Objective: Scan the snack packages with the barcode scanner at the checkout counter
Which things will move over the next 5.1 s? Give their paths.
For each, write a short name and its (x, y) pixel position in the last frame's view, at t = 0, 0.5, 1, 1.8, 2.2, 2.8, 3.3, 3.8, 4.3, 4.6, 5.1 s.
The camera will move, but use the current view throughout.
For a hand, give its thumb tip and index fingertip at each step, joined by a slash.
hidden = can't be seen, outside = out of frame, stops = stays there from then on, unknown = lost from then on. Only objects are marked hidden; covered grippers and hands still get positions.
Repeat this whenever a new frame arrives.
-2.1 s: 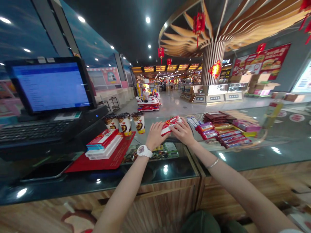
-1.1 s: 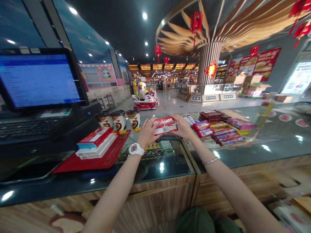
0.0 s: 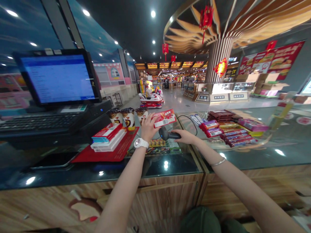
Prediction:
red and white snack box: (164, 118) (164, 118) (160, 117) (161, 118) (162, 117) (163, 116) (165, 117) (166, 119) (183, 126) (199, 135) (213, 148)
black handheld barcode scanner: (167, 134) (169, 136) (180, 122) (180, 124) (178, 127) (168, 135) stops
left hand: (159, 127)/(159, 117) (160, 126)/(158, 118) (157, 126)/(156, 118) (158, 127)/(157, 118) (158, 126)/(157, 118) (159, 124)/(157, 115) (161, 126)/(159, 117) (162, 127)/(161, 118) (177, 136)/(176, 126) (195, 147)/(192, 135) (211, 157)/(205, 145)
right hand: (175, 142)/(170, 133) (177, 141)/(171, 134) (183, 129)/(180, 124) (183, 131)/(181, 125) (180, 134)/(179, 127) (173, 142)/(171, 135) (169, 142)/(165, 134) (174, 131)/(170, 125) (190, 133)/(190, 122) (208, 142)/(207, 132) (222, 153)/(219, 147)

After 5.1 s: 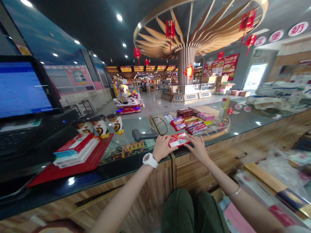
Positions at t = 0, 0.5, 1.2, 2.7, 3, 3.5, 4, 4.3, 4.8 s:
red and white snack box: (74, 144) (74, 144) (74, 144) (74, 144) (74, 144) (74, 144) (74, 144) (70, 151) (76, 150)
left hand: (178, 148)/(173, 140) (179, 144)/(175, 139) (183, 148)/(175, 139) (159, 143)/(158, 134) (136, 145)/(136, 136) (93, 147)/(92, 140) (83, 157)/(78, 147) (81, 158)/(76, 151) (80, 158)/(81, 151)
right hand: (186, 143)/(184, 139) (184, 141)/(182, 139) (184, 142)/(183, 138) (164, 144)/(161, 134) (144, 147)/(140, 136) (112, 150)/(103, 140) (95, 150)/(83, 143) (94, 151)/(83, 147) (91, 149)/(86, 149)

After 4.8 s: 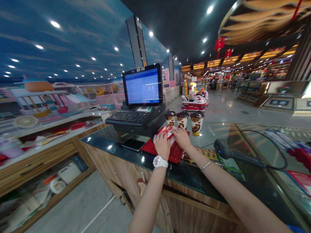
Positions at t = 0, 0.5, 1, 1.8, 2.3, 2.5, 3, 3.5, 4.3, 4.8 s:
red and white snack box: (166, 131) (181, 129) (224, 130) (235, 133) (236, 131) (238, 131) (235, 131) (235, 129) (224, 126) (222, 123)
black handheld barcode scanner: (229, 152) (229, 152) (229, 152) (229, 152) (229, 152) (229, 152) (229, 152) (229, 152) (228, 147) (230, 146)
left hand: (168, 139)/(168, 133) (178, 137)/(182, 132) (213, 137)/(219, 133) (219, 135)/(229, 132) (222, 137)/(229, 129) (223, 138)/(228, 128) (223, 138)/(229, 130) (223, 136)/(223, 130) (215, 134)/(215, 129) (214, 132)/(212, 126)
right hand: (174, 135)/(170, 133) (188, 133)/(184, 132) (234, 134)/(229, 132) (240, 145)/(241, 130) (243, 142)/(244, 131) (243, 141)/(244, 131) (249, 140)/(243, 128) (248, 140)/(246, 127) (232, 158)/(225, 143) (240, 157)/(228, 143)

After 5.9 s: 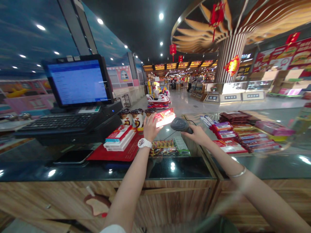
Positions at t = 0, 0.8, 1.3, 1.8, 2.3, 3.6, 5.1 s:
red and white snack box: (164, 117) (166, 116) (171, 117) (172, 119) (182, 123) (228, 136) (226, 141)
black handheld barcode scanner: (182, 126) (177, 131) (170, 141) stops
left hand: (162, 126)/(160, 119) (163, 124)/(161, 120) (166, 125)/(164, 121) (167, 127)/(166, 122) (176, 132)/(174, 127) (220, 146)/(219, 137) (219, 146)/(221, 146)
right hand: (182, 133)/(182, 131) (181, 140)/(178, 133) (175, 148)/(170, 138) (175, 141)/(174, 138) (191, 125)/(193, 119) (242, 145)/(239, 135) (238, 149)/(230, 144)

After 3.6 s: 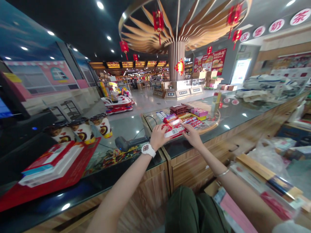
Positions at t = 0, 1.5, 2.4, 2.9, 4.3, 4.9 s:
red and white snack box: (173, 128) (173, 133) (171, 136) stops
red and white snack box: (48, 157) (48, 157) (48, 157) (48, 157) (49, 166) (54, 165)
left hand: (170, 138)/(168, 131) (169, 138)/(171, 138) (153, 142)/(155, 134) (107, 154)/(108, 145) (63, 171)/(59, 165) (66, 169)/(69, 163)
right hand: (183, 132)/(181, 125) (182, 136)/(177, 134) (167, 140)/(161, 131) (122, 155)/(113, 145) (82, 164)/(65, 162) (77, 160)/(72, 162)

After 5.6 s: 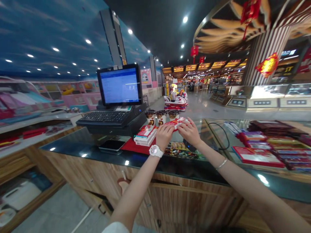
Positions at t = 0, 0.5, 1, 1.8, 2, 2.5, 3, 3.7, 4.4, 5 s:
red and white snack box: (176, 123) (197, 120) (196, 122) (197, 120) (196, 119) (196, 119) (196, 121) (195, 122) (191, 121) (192, 121)
left hand: (173, 130)/(175, 129) (187, 124)/(190, 123) (190, 128)/(189, 121) (189, 127)/(188, 121) (188, 125)/(187, 119) (188, 125)/(187, 119) (187, 127)/(185, 115) (184, 128)/(188, 117) (182, 127)/(185, 116) (183, 128)/(186, 117)
right hand: (179, 128)/(175, 129) (205, 124)/(202, 122) (205, 125)/(202, 124) (204, 124)/(203, 119) (202, 126)/(203, 119) (203, 125)/(203, 119) (203, 129)/(205, 114) (204, 129)/(203, 116) (197, 142)/(195, 128) (197, 149)/(193, 142)

